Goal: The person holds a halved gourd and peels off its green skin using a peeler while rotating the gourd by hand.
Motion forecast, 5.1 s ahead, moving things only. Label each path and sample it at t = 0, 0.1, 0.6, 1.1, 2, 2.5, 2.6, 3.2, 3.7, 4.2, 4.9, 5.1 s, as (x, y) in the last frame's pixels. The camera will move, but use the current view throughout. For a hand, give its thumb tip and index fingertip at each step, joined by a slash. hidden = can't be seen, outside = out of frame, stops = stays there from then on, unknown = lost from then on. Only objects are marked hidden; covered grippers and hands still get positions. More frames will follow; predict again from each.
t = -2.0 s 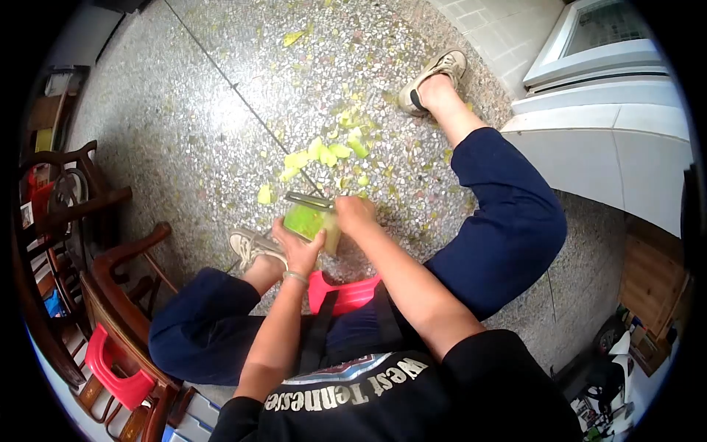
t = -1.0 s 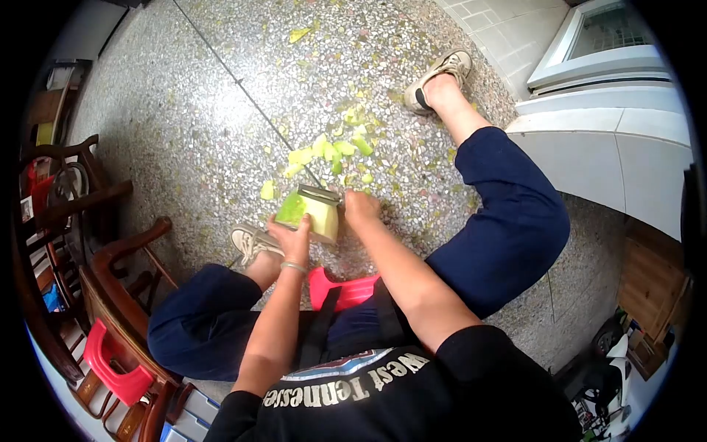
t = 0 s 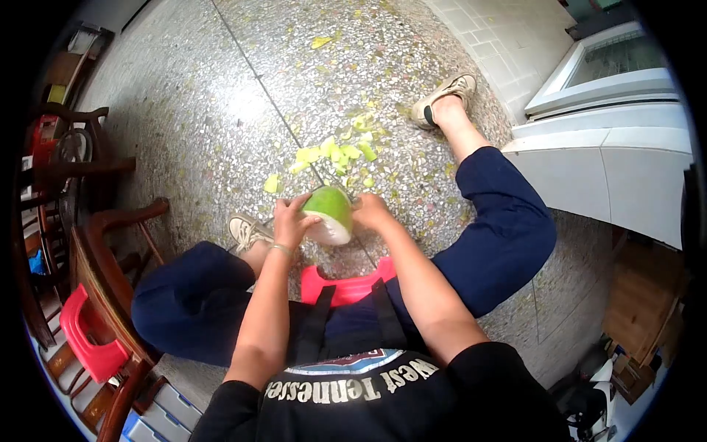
halved green gourd: (328, 215) (329, 215) (325, 217) (328, 212) (327, 214) (330, 212) (330, 211) (319, 214) (321, 210) (315, 212) stops
metal peeler with wooden handle: (355, 202) (357, 206) (355, 206) (335, 203) (364, 222) (339, 193) (341, 193) (331, 191) (353, 193) (321, 203) (319, 199) (358, 203)
left hand: (317, 219)/(306, 195) (315, 223)/(308, 194) (311, 226)/(304, 196) (307, 219)/(298, 192) (306, 226)/(301, 195) (310, 223)/(305, 194) (307, 221)/(305, 192) (303, 223)/(294, 200) (303, 221)/(292, 199) (304, 222)/(292, 203) stops
right hand: (354, 214)/(355, 202) (356, 214)/(358, 203) (354, 218)/(356, 210) (362, 214)/(360, 210) (374, 232)/(373, 229) (363, 199)/(361, 199) (365, 197)/(361, 195) (356, 205)/(352, 200) (373, 206)/(371, 202) (351, 209)/(345, 205) (350, 204)/(343, 200) (378, 208)/(374, 206)

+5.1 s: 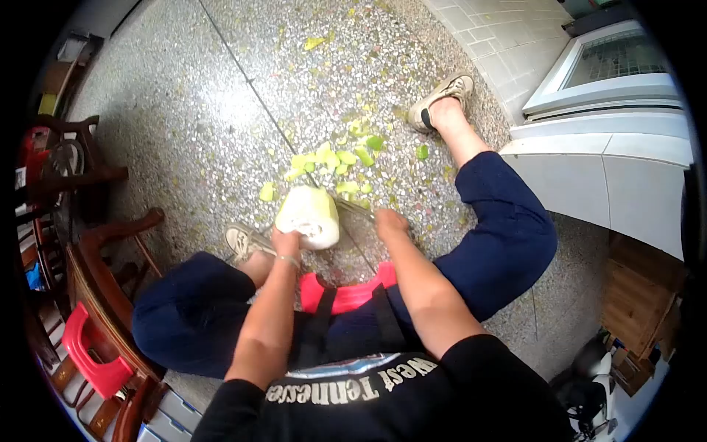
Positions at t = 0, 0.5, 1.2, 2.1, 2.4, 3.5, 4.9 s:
metal peeler with wooden handle: (356, 209) (321, 211) (341, 204) (327, 205) (351, 204) (342, 201) (327, 214)
left hand: (301, 229)/(289, 215) (293, 225)/(287, 202) (295, 224)/(296, 200) (296, 229)/(296, 204) (289, 230)/(285, 209) (293, 226)/(296, 203) (304, 230)/(270, 224)
right hand: (377, 214)/(373, 212) (352, 217)/(349, 214) (364, 214)/(360, 213) (354, 208)/(353, 207) (375, 212)/(374, 211) (363, 212)/(364, 208) (350, 222)/(348, 221)

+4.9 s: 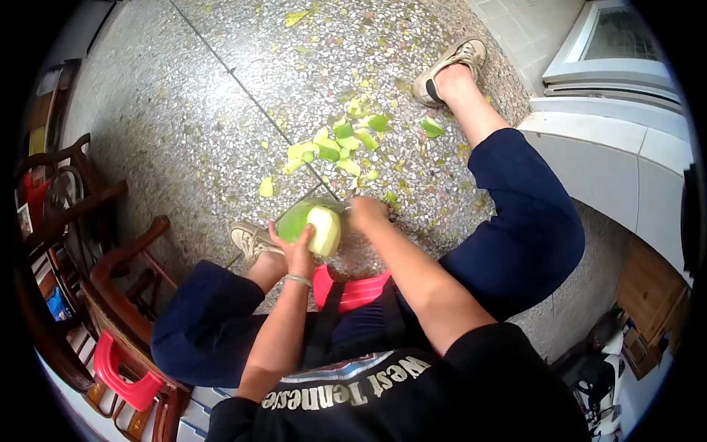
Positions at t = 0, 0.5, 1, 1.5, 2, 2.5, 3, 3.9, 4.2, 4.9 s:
halved green gourd: (310, 227) (313, 230) (312, 227) (319, 230) (322, 224) (325, 217) (324, 187) (325, 186) (327, 184) (335, 188)
metal peeler with wooden handle: (331, 207) (316, 215) (331, 199) (309, 222) (351, 177) (358, 180) (371, 151) (334, 179) (341, 190) (354, 185)
left hand: (308, 230)/(272, 224) (310, 230)/(269, 226) (314, 226)/(274, 220) (290, 230)/(282, 235) (292, 224)/(282, 229) (296, 220)/(291, 215) (305, 190)/(288, 181) (297, 187)/(287, 177) (306, 190)/(294, 178) (313, 190)/(297, 178)
right hand: (357, 214)/(355, 212) (347, 218)/(346, 216) (354, 208)/(357, 205) (337, 214)/(340, 217) (376, 192)/(381, 187) (344, 208)/(347, 206) (352, 178)/(354, 171) (363, 189)/(361, 186) (366, 192)/(363, 188) (382, 202)/(376, 191)

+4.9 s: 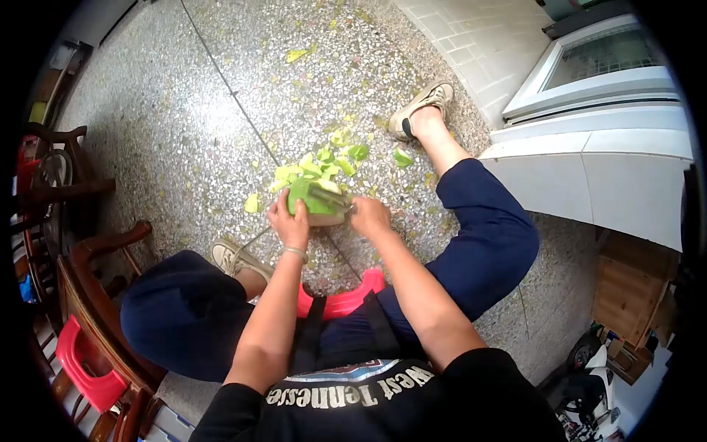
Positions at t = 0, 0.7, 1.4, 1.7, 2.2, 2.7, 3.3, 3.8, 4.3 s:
halved green gourd: (317, 202) (314, 197) (317, 189) (322, 189) (321, 189) (321, 186) stops
metal peeler with wooden handle: (334, 200) (324, 205) (336, 193) (333, 192) (331, 186) (328, 198) (340, 186) (338, 188) (324, 184)
left hand: (297, 202)/(284, 190) (294, 198)/(284, 187) (315, 194)/(290, 175) (313, 210)/(302, 172) (302, 207)/(288, 177) (299, 203)/(292, 176) (300, 195)/(299, 167) (296, 191)/(296, 163) (292, 189)/(292, 163)
right hand: (358, 215)/(353, 206) (349, 211)/(347, 207) (357, 212)/(355, 205) (356, 206)/(353, 202) (358, 204)/(354, 198) (355, 201)/(353, 197) (363, 210)/(360, 204) (351, 200)/(353, 197) (349, 190)/(347, 187)

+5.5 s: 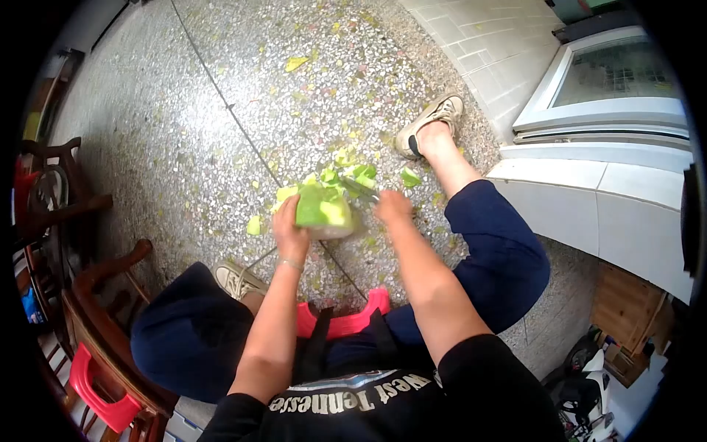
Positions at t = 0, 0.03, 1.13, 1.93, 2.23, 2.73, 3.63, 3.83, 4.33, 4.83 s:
metal peeler with wooden handle: (362, 191) (368, 199) (345, 204) (351, 196) (348, 209) (333, 217) (332, 215) (359, 200) (331, 223) (371, 203)
left hand: (299, 220)/(295, 197) (297, 220)/(294, 198) (303, 226)/(303, 200) (297, 220)/(295, 196) (301, 229)/(300, 203) (304, 223)/(300, 197) (303, 228)/(303, 202) (303, 229)/(304, 205) (302, 227)/(300, 202) (303, 233)/(303, 210)
right hand: (381, 208)/(379, 204) (389, 209)/(387, 206) (370, 219)/(369, 216) (364, 209)/(363, 207) (369, 226)/(365, 220) (358, 222)/(357, 219) (361, 225)/(357, 222) (379, 213)/(380, 212) (359, 224)/(355, 220) (392, 227)/(394, 223)

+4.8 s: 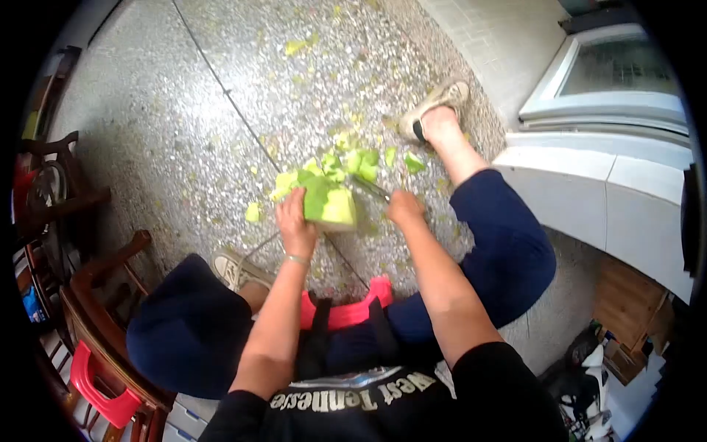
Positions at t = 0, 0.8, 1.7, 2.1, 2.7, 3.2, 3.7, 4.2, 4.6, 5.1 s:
halved green gourd: (329, 203) (328, 207) (330, 223) (326, 227) (333, 226) (314, 230) (305, 223) (308, 225) stops
metal peeler with wooden handle: (373, 189) (367, 187) (334, 197) (335, 202) (341, 203) (357, 225) (343, 196) (333, 221) (327, 222) (333, 206)
left hand: (303, 219)/(303, 195) (303, 215)/(299, 194) (302, 222)/(302, 200) (301, 230)/(296, 211) (305, 227)/(308, 205) (282, 225)/(265, 208) (301, 218)/(278, 211) (302, 213)/(281, 206) (306, 212)/(284, 205) (307, 209)/(286, 203)
right hand: (394, 213)/(397, 209) (389, 194)/(388, 192) (358, 204)/(358, 200) (360, 222)/(358, 218) (367, 216)/(365, 212) (361, 232)/(366, 232) (345, 226)/(354, 211) (338, 245)/(345, 239) (341, 247)/(343, 243) (336, 227)/(342, 235)

